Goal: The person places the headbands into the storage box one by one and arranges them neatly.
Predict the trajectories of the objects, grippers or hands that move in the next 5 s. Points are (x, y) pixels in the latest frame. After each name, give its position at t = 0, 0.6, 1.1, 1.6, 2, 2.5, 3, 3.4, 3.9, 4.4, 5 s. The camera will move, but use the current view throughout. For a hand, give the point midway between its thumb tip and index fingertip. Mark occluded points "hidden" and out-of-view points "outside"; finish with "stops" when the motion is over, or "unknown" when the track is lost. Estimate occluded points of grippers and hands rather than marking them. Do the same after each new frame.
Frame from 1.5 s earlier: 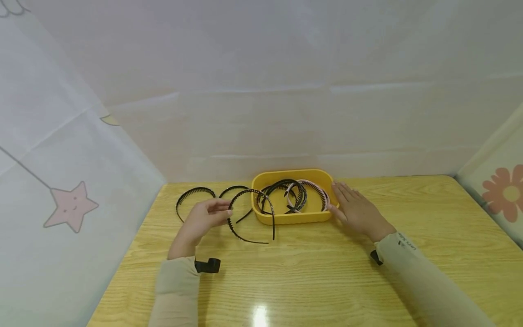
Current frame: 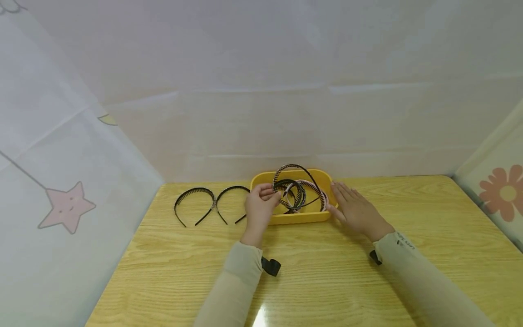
black toothed headband: (289, 165) (302, 174) (304, 179) stops
left hand: (271, 189) (285, 191) (287, 192) (272, 194) (240, 189) (201, 190) (172, 200) (171, 211) (170, 218) (169, 215) (170, 208)

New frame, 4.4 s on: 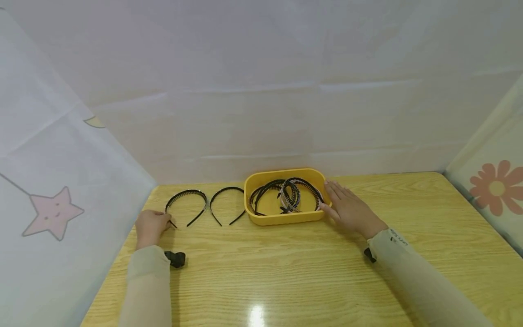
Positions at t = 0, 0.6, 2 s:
black toothed headband: (187, 191) (187, 187) (230, 154)
left hand: (162, 218) (163, 211) (201, 185)

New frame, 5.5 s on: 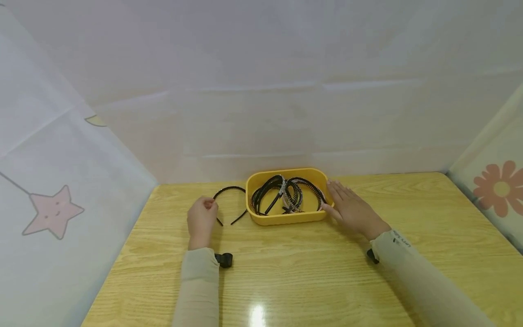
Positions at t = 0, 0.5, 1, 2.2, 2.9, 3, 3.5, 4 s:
thin black headband with white tag: (230, 187) (230, 187) (230, 188) (226, 185) (221, 169) (220, 166) (227, 153) (243, 143)
left hand: (208, 202) (208, 208) (207, 211) (203, 207) (195, 195) (195, 192) (203, 182) (217, 178)

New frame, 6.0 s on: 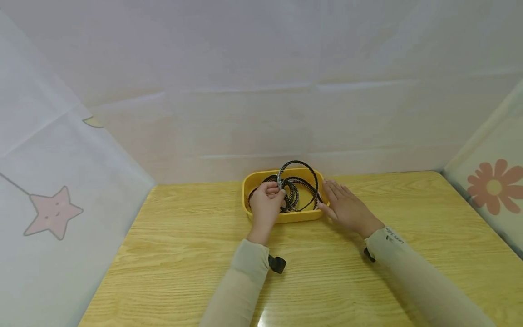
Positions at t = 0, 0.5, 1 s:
thin black headband with white tag: (297, 162) (298, 167) (303, 177)

